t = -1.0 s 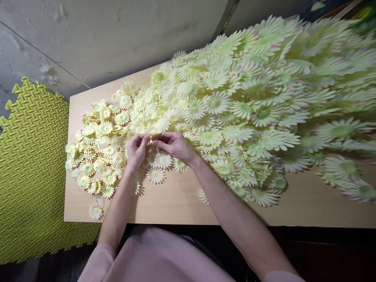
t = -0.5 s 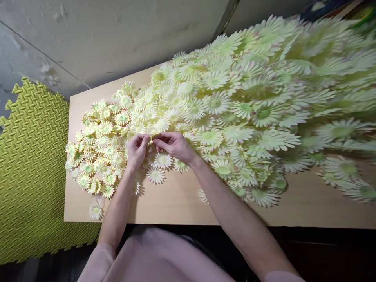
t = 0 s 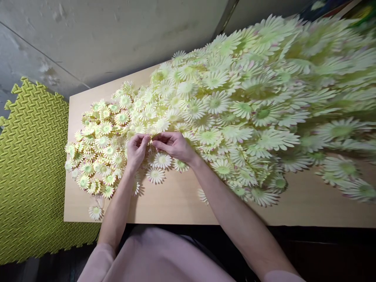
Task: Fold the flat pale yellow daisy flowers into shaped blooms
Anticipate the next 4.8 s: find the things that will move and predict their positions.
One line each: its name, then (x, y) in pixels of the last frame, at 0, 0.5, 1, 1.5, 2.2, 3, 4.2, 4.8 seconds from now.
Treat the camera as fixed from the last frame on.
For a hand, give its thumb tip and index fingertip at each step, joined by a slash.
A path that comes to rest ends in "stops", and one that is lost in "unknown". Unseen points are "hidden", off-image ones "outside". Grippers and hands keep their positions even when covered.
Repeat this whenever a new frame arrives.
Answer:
pale yellow daisy petal stack: (150, 141) (151, 141) (155, 137) (153, 140) (144, 136) (151, 139) (150, 139) (143, 136)
flat pale yellow daisy: hidden hidden (158, 133) (168, 162) (168, 162) (168, 162) hidden hidden
flat pale yellow daisy: hidden hidden hidden hidden (161, 142) (165, 163) stops
left hand: (149, 136)/(149, 140) (148, 135)/(149, 141) (154, 140)/(153, 137) (151, 138)/(150, 142) (140, 133)/(142, 139) (149, 136)/(148, 138) (146, 136)/(147, 139) (138, 133)/(139, 139)
right hand: (152, 146)/(151, 143) (154, 144)/(153, 144) (155, 142)/(154, 140) (156, 143)/(158, 145) (165, 145)/(173, 147) (154, 140)/(155, 142) (154, 140)/(154, 140) (163, 133)/(164, 134)

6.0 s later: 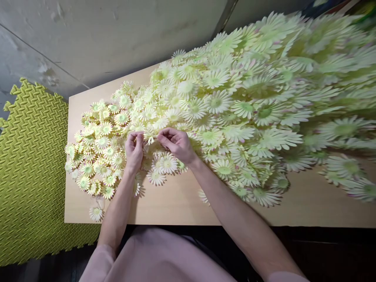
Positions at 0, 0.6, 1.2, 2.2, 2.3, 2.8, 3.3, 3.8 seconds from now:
pale yellow daisy petal stack: (147, 139) (123, 142) hidden hidden hidden hidden hidden hidden
pale yellow layered daisy: hidden hidden hidden (116, 112) (118, 116) (152, 147) (152, 147) (126, 146)
left hand: (142, 134)/(144, 137) (121, 139)/(124, 140) (145, 134)/(139, 123) (122, 120)/(112, 100) (127, 123)/(117, 104) (162, 156)/(150, 135) (161, 165)/(152, 138) (138, 147)/(127, 139)
right hand: (157, 138)/(158, 140) (173, 127)/(172, 130) (164, 131)/(168, 112) (167, 135)/(163, 125) (165, 138)/(160, 134) (152, 158)/(154, 145) (156, 156)/(153, 145) (167, 144)/(168, 138)

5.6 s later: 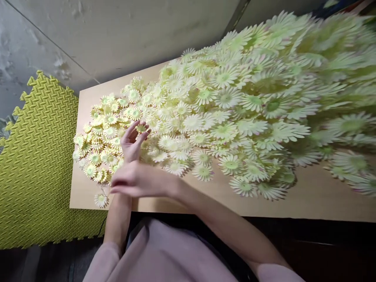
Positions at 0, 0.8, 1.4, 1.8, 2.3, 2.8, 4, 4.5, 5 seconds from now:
pale yellow layered daisy: (141, 128) (141, 132) (155, 129) (152, 129) (149, 129) (161, 130) (154, 135) (157, 134) (154, 132)
flat pale daisy with green center: (101, 199) (150, 131) (163, 134) hidden hidden hidden hidden hidden hidden
left hand: (147, 134)/(140, 122) (148, 135)/(141, 121) (161, 144)/(152, 124) (157, 140)/(144, 123) (154, 139)/(141, 123) (163, 147)/(142, 124) (158, 143)/(156, 129) (157, 145)/(152, 126) (152, 138)/(147, 125)
right hand: (114, 190)/(115, 191) (139, 128)/(137, 126) (155, 137)/(151, 128) (164, 125)/(163, 124) (166, 122)/(168, 120) (158, 138)/(151, 127) (156, 141)/(149, 137) (158, 140)/(158, 147) (159, 135)/(159, 129)

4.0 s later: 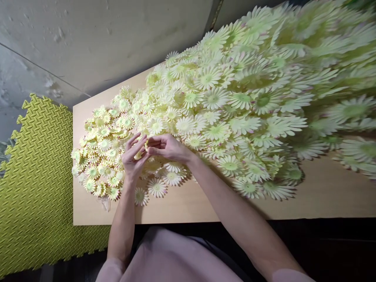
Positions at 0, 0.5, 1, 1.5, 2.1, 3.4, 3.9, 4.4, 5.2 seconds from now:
left hand: (151, 153)/(146, 140) (151, 155)/(142, 137) (144, 149)/(138, 135) (139, 146)/(134, 138) (150, 155)/(141, 139) (147, 151)/(146, 141) (148, 151)/(145, 140) stops
right hand: (147, 154)/(142, 149) (148, 153)/(150, 158) (150, 147)/(150, 140) (148, 144)/(146, 139) (151, 146)/(153, 138) (151, 147)/(153, 141) (150, 147)/(150, 144) (150, 148)/(150, 143) (150, 151)/(150, 143)

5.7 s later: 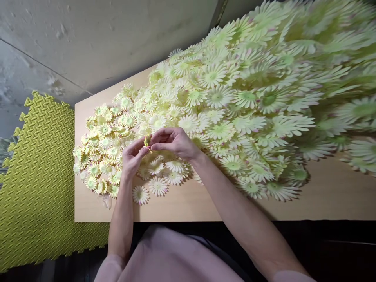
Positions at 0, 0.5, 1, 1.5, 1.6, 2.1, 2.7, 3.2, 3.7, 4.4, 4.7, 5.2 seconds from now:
left hand: (148, 150)/(146, 138) (148, 149)/(142, 132) (145, 148)/(143, 135) (145, 147)/(141, 133) (145, 147)/(141, 133) (148, 147)/(145, 133) (148, 148)/(145, 133) (148, 148)/(145, 134) (148, 148)/(146, 134) (149, 148)/(146, 134) (150, 147)/(148, 133) (146, 145)/(141, 132)
right hand: (152, 151)/(152, 141) (153, 146)/(153, 141) (153, 142)/(163, 141) (153, 145)/(158, 140) (152, 147)/(157, 140) (150, 151)/(153, 142) (150, 150)/(153, 142) (150, 148)/(152, 143) (150, 149)/(152, 143) (151, 148)/(152, 143) (150, 148)/(154, 143) (151, 147)/(156, 140)

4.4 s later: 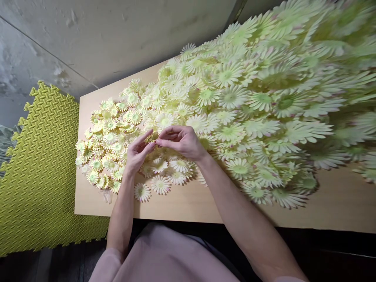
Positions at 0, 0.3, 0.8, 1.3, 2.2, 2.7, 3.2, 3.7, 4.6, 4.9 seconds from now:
pale yellow layered daisy: (154, 137) (155, 138) (153, 140) (153, 138) (149, 137) (153, 138) (148, 140) (148, 133) (149, 136) (150, 137)
left hand: (154, 145)/(152, 130) (156, 144)/(154, 130) (151, 141)/(147, 128) (148, 141)/(141, 131) (143, 139)/(139, 136) (148, 144)/(150, 140) (140, 138)/(134, 136) (146, 140)/(141, 134) (150, 140)/(146, 136) (151, 140)/(146, 136)
right hand: (157, 145)/(158, 140) (155, 145)/(160, 140) (157, 144)/(162, 137) (162, 137)/(171, 135) (162, 141)/(167, 137) (151, 148)/(154, 145) (157, 147)/(162, 152) (162, 132)/(164, 133) (151, 144)/(150, 144) (151, 144)/(149, 145)

